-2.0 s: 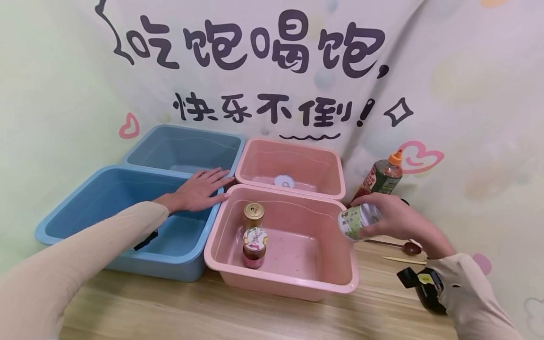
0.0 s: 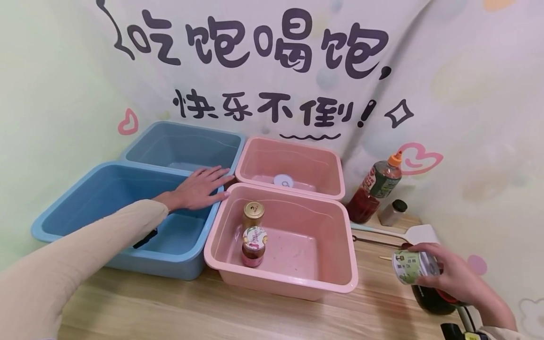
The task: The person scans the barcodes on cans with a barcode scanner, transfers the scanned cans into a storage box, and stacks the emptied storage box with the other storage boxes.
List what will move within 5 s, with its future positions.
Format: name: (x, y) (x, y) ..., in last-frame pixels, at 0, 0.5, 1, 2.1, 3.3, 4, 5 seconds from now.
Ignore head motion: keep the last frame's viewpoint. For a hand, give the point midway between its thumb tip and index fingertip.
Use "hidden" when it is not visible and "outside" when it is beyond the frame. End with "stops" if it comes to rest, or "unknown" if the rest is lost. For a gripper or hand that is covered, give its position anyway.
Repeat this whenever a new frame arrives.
silver can with green and white label: (415, 267) (403, 239) (373, 203) (290, 166) (264, 174) (268, 179) hidden
right hand: (409, 265) (398, 237) (369, 203) (287, 166) (259, 180) (264, 182) (267, 179)

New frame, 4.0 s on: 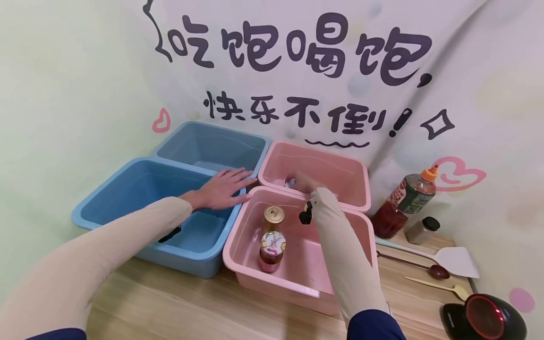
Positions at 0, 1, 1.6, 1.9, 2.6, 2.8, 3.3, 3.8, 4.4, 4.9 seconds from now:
gold-lidded jar with yellow contents: (273, 220) (273, 220) (273, 220) (273, 220) (273, 220) (271, 219) (270, 218) (269, 218) (270, 218) (291, 214)
right hand: (287, 186) (291, 183) (292, 183) (287, 193) (267, 221) (263, 220) (261, 220) (261, 222) (263, 220) (291, 210)

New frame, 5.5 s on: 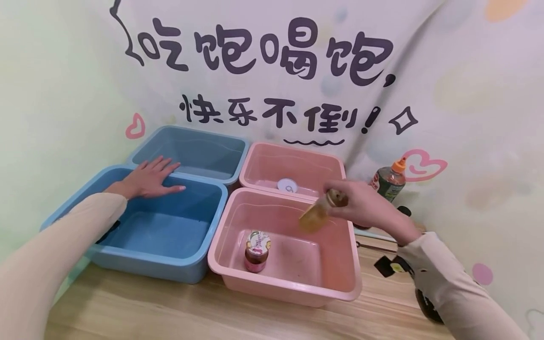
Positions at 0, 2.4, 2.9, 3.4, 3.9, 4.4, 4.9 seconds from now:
gold-lidded jar with yellow contents: (321, 212) (430, 264) (402, 221) (359, 189) (318, 174) (281, 159) (242, 144)
right hand: (325, 205) (440, 246) (405, 203) (359, 172) (314, 159) (274, 145) (235, 128)

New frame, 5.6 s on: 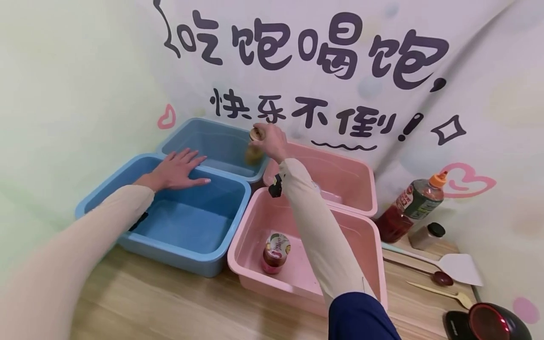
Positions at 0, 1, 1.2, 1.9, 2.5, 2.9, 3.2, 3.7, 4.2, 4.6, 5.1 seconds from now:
gold-lidded jar with yellow contents: (255, 148) (254, 161) stops
right hand: (250, 135) (250, 157) (248, 159) (249, 163) (249, 163) (249, 163) (249, 158) (252, 152) (257, 164) (267, 194) (266, 239)

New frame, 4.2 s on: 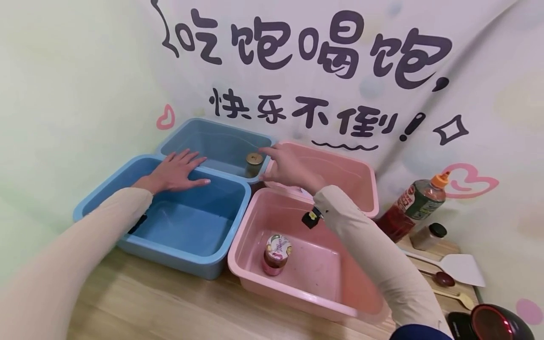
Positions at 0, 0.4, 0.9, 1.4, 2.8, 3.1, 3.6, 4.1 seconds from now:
pink-labeled jar with patterned lid: (276, 255) (276, 255) (276, 255) (274, 256) (304, 248) (323, 240) (362, 237) (416, 248)
right hand: (257, 164) (267, 195) (267, 241) (267, 252) (307, 241) (327, 234) (366, 231) (422, 244)

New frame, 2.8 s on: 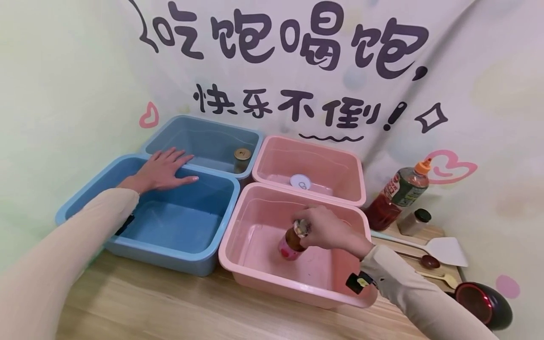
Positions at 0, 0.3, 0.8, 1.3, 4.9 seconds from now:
pink-labeled jar with patterned lid: (294, 241) (312, 232) (349, 227) (401, 235) (453, 299)
right hand: (296, 234) (315, 226) (352, 221) (406, 230) (464, 299)

